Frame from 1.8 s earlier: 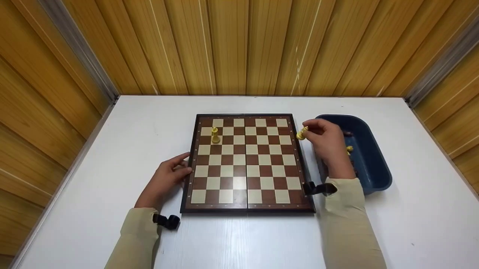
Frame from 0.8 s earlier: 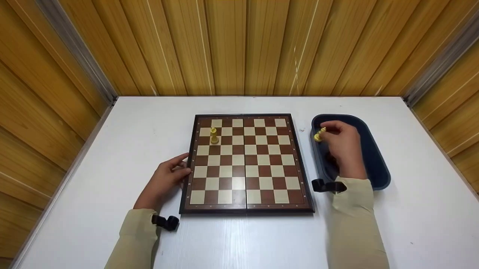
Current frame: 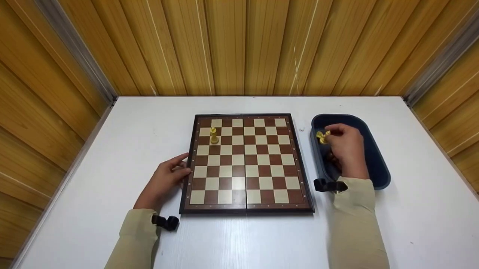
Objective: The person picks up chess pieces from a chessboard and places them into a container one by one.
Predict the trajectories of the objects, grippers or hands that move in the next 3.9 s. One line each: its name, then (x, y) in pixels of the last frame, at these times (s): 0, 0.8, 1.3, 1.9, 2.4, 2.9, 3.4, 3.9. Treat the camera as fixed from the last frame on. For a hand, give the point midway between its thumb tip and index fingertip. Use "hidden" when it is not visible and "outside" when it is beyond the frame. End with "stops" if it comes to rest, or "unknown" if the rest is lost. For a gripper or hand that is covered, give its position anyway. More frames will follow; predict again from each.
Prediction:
right hand: (331, 134) (325, 132) (317, 131) (298, 133) (283, 135) (267, 136) (249, 135) (237, 136)

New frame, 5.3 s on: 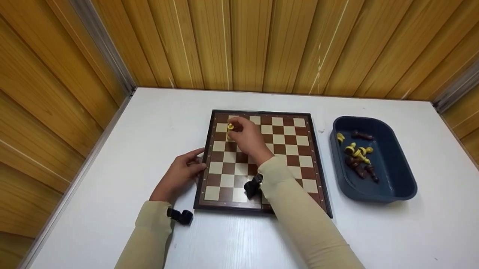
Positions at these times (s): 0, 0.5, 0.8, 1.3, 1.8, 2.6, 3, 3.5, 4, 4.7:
tall yellow chess king: (230, 132) (230, 132) (232, 131) (236, 132) (243, 135) (258, 139) (268, 144) (282, 140) (298, 137) (322, 132)
right hand: (232, 129) (234, 130) (235, 128) (238, 129) (245, 133) (260, 139) (270, 142) (284, 139) (302, 134) (327, 129)

